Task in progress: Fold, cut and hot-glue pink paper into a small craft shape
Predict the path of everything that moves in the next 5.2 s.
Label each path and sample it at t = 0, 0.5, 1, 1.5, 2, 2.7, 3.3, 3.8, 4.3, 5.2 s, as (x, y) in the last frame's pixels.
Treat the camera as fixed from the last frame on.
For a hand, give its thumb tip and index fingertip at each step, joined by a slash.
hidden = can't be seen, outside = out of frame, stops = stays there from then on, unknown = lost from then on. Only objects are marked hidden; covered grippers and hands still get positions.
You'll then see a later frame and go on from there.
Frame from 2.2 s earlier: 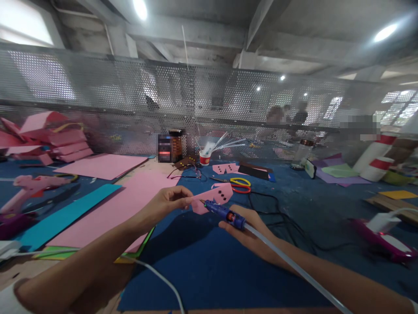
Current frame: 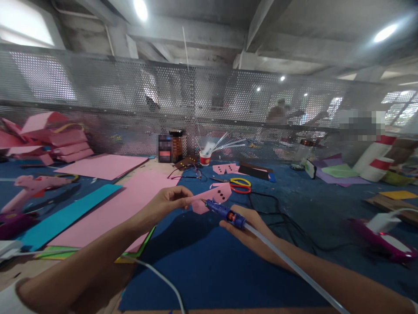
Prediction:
pink paper cutout with black dots: (211, 195) (209, 193) (198, 175) (169, 164) (166, 163) (167, 163) (182, 169) (202, 183) (204, 186) (206, 188)
blue hot glue gun: (227, 215) (231, 207) (230, 200) (217, 193) (212, 197) (210, 198) (221, 192) (227, 200) (225, 206) (223, 207)
left hand: (194, 199)/(193, 202) (193, 197)/(193, 199) (182, 184)/(182, 186) (158, 171)/(157, 172) (154, 170)/(154, 170) (156, 171)/(155, 171) (170, 176)/(170, 178) (186, 189)/(186, 191) (188, 191)/(188, 194) (189, 193)/(190, 195)
right hand: (223, 223)/(237, 227) (223, 217)/(227, 222) (224, 212)/(224, 220) (212, 203)/(216, 208) (208, 207)/(213, 209) (208, 207)/(214, 210) (216, 206)/(219, 210) (218, 211)/(221, 216) (219, 215)/(226, 218) (217, 217)/(223, 214)

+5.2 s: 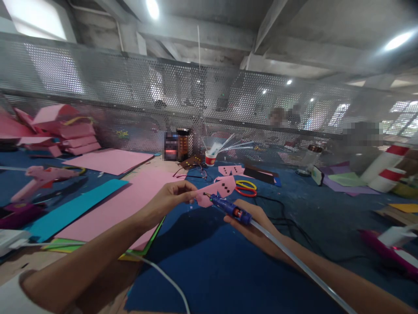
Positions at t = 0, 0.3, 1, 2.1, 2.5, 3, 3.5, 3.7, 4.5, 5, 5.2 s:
pink paper cutout with black dots: (215, 189) (215, 189) (214, 187) (214, 187) (214, 187) (214, 186) (213, 186) (214, 186) (205, 176) (174, 161) (174, 160)
blue hot glue gun: (232, 210) (233, 210) (232, 210) (233, 211) (233, 210) (232, 210) (232, 210) (232, 210) (235, 201) (221, 198) (220, 198)
left hand: (199, 193)/(198, 195) (198, 192)/(198, 195) (197, 191)/(196, 193) (197, 190)/(196, 194) (197, 190)/(196, 193) (197, 191)/(196, 193) (197, 191)/(196, 193) (197, 190)/(196, 193) (190, 182)/(189, 184) (165, 167)/(163, 169) (165, 168)/(162, 168)
right hand: (226, 220)/(231, 217) (229, 220)/(231, 218) (229, 221)/(234, 221) (229, 219)/(237, 221) (229, 219)/(238, 222) (226, 219)/(237, 220) (225, 219)/(236, 219) (227, 219)/(237, 220) (226, 211)/(228, 215) (218, 207)/(225, 215) (216, 209)/(225, 216)

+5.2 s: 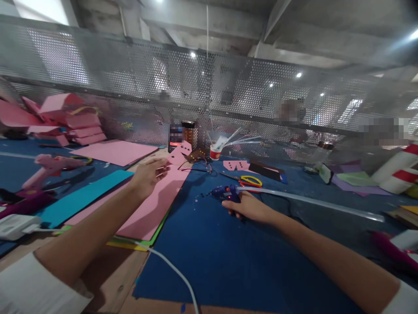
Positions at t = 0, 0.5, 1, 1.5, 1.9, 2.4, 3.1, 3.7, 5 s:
pink paper cutout with black dots: (180, 153) (180, 153) (182, 154) (200, 165) (215, 174) (218, 180) (219, 183) (219, 184) (220, 187)
blue hot glue gun: (226, 193) (223, 194) (226, 193) (242, 193) (243, 200) (240, 207) (238, 212) stops
left hand: (171, 160)/(167, 160) (171, 160)/(168, 161) (172, 159)/(170, 161) (189, 170)/(188, 172) (199, 180)/(199, 182) (202, 184)/(200, 185) (203, 185)/(202, 188) stops
right hand: (222, 203)/(230, 211) (221, 204)/(226, 208) (222, 203)/(228, 209) (234, 204)/(236, 208) (236, 211)/(239, 214) (232, 215)/(238, 211) (245, 218)/(239, 215) (244, 217)/(239, 215) (241, 217)/(238, 214)

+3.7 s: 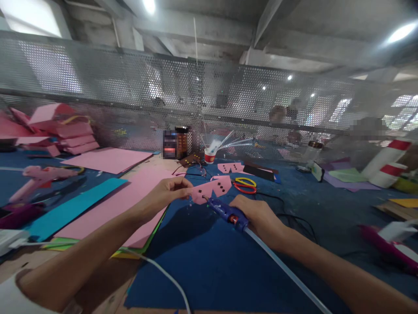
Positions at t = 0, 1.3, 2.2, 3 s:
right hand: (237, 219)/(231, 217) (234, 219)/(231, 216) (231, 218)/(230, 212) (228, 219)/(228, 213)

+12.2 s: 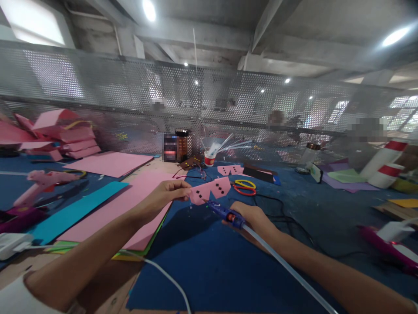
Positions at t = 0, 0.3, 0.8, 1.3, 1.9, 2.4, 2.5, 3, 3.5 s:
pink paper cutout with black dots: (210, 189) (209, 189) (209, 189) (209, 189) (208, 187) (190, 167) (184, 165) stops
blue hot glue gun: hidden (226, 215) (226, 214) (227, 214) (230, 205) (231, 201) (228, 200) (215, 199) (213, 200)
left hand: (192, 191)/(193, 194) (192, 191)/(193, 194) (192, 190)/(193, 193) (192, 190)/(193, 193) (192, 189)/(192, 193) (174, 174)/(175, 177) (171, 173)/(171, 175) stops

